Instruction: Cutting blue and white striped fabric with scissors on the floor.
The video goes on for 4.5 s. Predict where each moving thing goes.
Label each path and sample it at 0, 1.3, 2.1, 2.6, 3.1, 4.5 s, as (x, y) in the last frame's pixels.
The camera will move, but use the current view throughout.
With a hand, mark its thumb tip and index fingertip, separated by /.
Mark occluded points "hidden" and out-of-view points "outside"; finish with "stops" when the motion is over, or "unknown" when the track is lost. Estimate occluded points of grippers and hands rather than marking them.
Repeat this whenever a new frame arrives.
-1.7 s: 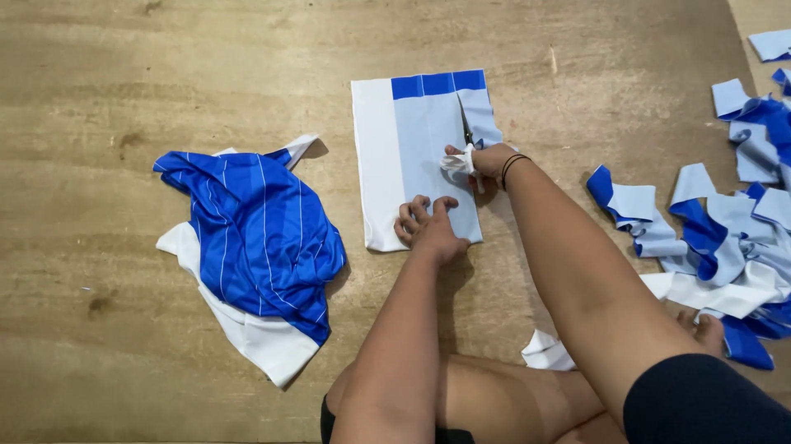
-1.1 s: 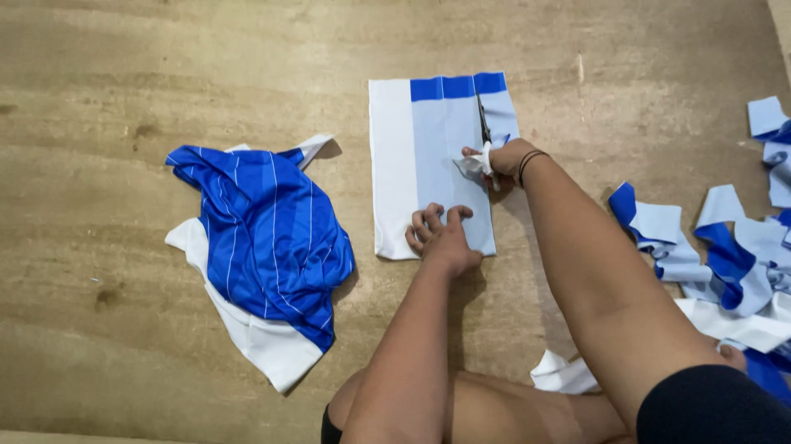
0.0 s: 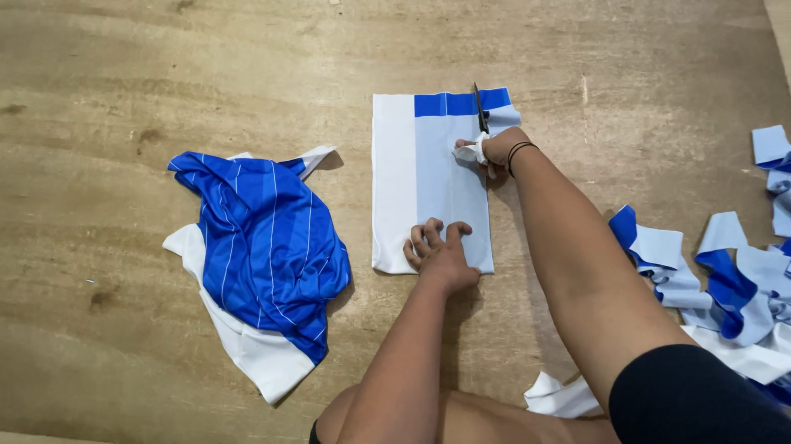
scissors with white cloth-wrapped handles: (483, 128) (649, 258) (598, 320) stops
long white fabric strip: (711, 345) (711, 345) (711, 345) (693, 341) outside outside
left hand: (475, 281)/(467, 232) (448, 273)/(429, 230) (458, 267)/(442, 226) (620, 343)/(613, 327) outside outside
right hand: (454, 145)/(481, 159) (617, 265)/(626, 273) (616, 358)/(612, 357) (713, 350)/(703, 336) outside outside

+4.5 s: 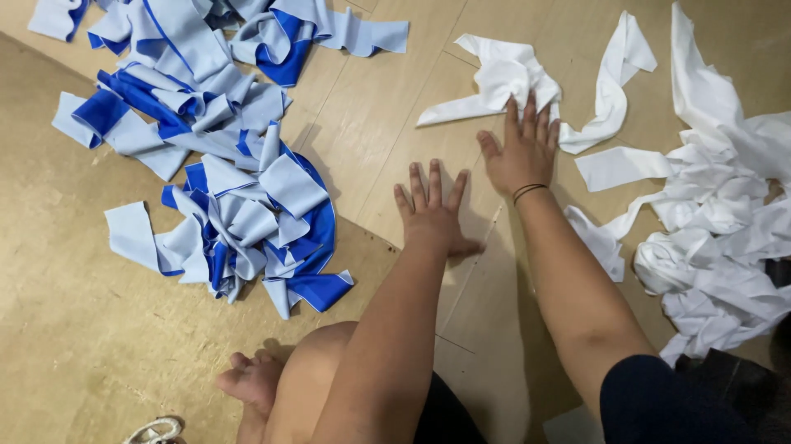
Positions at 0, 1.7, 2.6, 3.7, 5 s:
long white fabric strip: (504, 81) (551, 82) hidden hidden hidden
left hand: (486, 238)/(460, 166) (596, 139)/(590, 113) outside outside outside
right hand: (487, 127)/(517, 93) (515, 159)/(523, 119) (77, 443)/(93, 406) outside/(16, 441) outside

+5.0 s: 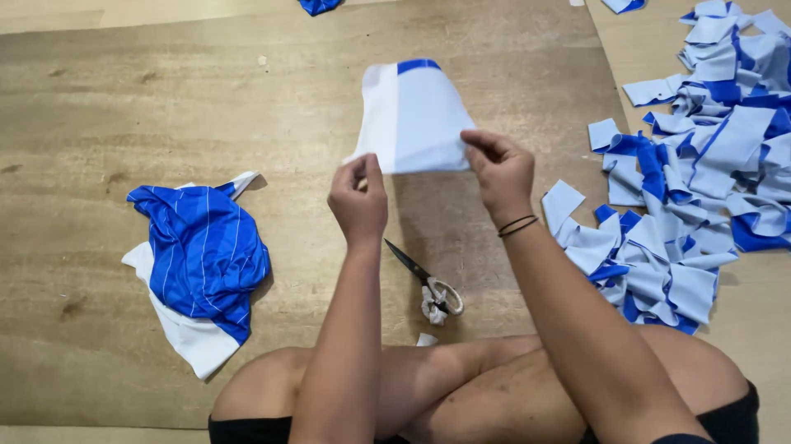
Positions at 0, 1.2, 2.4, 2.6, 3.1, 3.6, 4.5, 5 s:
scissors with white cloth-wrapped handles: (425, 279) (425, 279) (448, 266) (449, 269) (454, 280) (454, 281) (439, 278) (437, 272)
folded blue and white fabric panel: (412, 121) (408, 173) stops
left hand: (374, 162)/(374, 160) (372, 237)/(357, 232) (419, 220)/(405, 216) (420, 218)/(406, 215) (414, 215)/(403, 215) (412, 217)/(401, 217) (427, 233)/(419, 217) (428, 243)/(419, 218)
right hand: (467, 149)/(465, 135) (454, 225)/(470, 213) (458, 295)/(464, 279) (451, 297)/(467, 277) (472, 291)/(474, 284) (464, 302)/(474, 292) (434, 288)/(455, 311) (424, 285)/(438, 306)

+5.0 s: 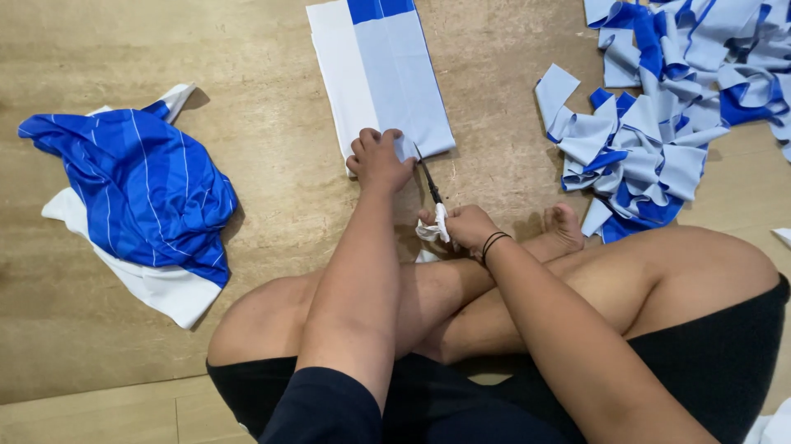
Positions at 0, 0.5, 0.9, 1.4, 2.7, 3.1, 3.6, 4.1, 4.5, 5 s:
scissors with white cloth-wrapped handles: (438, 200) (437, 198) (437, 188) (429, 166) (403, 112) (395, 92) (383, 65) (381, 44) (381, 30) (373, 15)
right hand: (418, 214)/(433, 235) (417, 214)/(437, 234) (414, 206)/(439, 227) (409, 185)/(435, 208) (392, 140)/(417, 159) (383, 124)/(407, 143) (379, 90)/(402, 117) (371, 79)/(398, 100) (372, 70)/(400, 89) (369, 55)/(394, 73)

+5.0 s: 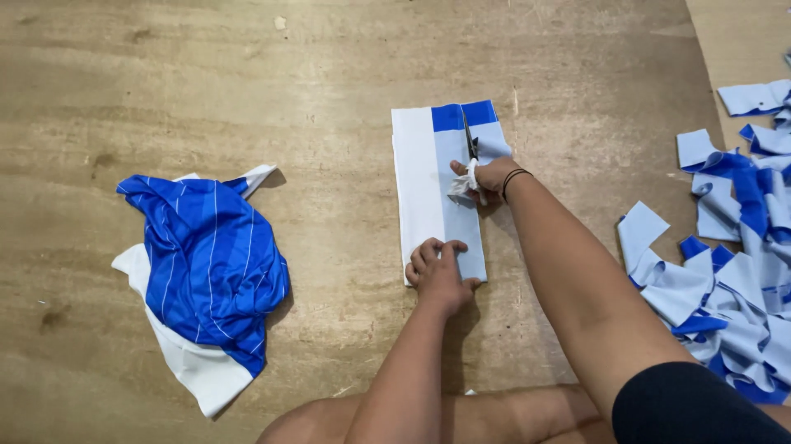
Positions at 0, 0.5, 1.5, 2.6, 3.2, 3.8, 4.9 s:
scissors with white cloth-wrapped handles: (472, 154) (469, 136) (666, 280) (586, 305) (563, 298) stops
folded blue and white fabric panel: (440, 194) (440, 194) (440, 194) (440, 194) (457, 198) (548, 252) (450, 184)
left hand: (478, 285)/(462, 249) (478, 285)/(461, 249) (482, 289)/(471, 254) (443, 273)/(403, 271) (435, 285)/(424, 284) (507, 269)/(516, 216) (435, 255)/(435, 247)
right hand: (450, 164)/(470, 181) (441, 150)/(471, 175) (616, 276)/(634, 290) (535, 285)/(546, 287) (501, 278)/(512, 283) (735, 264)/(701, 243) (503, 241)/(501, 238)

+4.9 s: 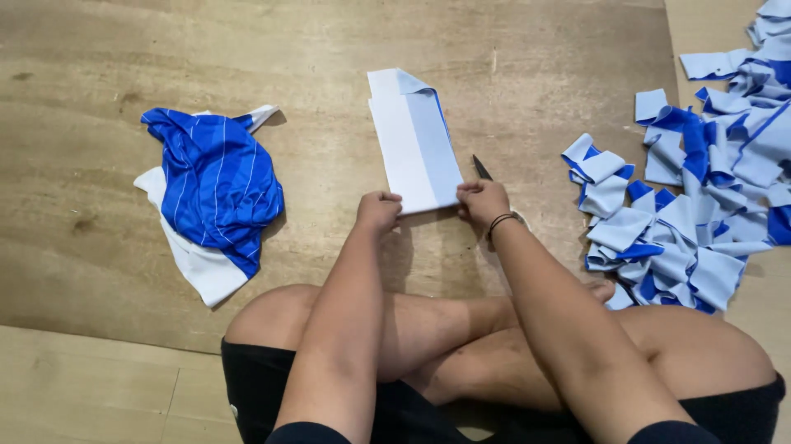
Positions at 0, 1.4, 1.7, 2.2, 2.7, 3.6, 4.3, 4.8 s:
folded blue and white fabric panel: (414, 143) (410, 170) (410, 170) (410, 170) (410, 170) (416, 162) (422, 167) (415, 187)
left hand: (400, 206)/(401, 200) (425, 203)/(419, 181) (423, 225)/(410, 195) (424, 219)/(410, 192) (429, 229)/(417, 198) (394, 236)/(400, 233) (397, 245)/(406, 228) (412, 169)/(391, 150)
right hand: (457, 193)/(456, 192) (441, 172)/(445, 175) (418, 129)/(413, 130) (417, 145)/(418, 136) (446, 226)/(453, 214) (457, 244)/(459, 236) (465, 238)/(469, 233) (478, 219)/(493, 209)

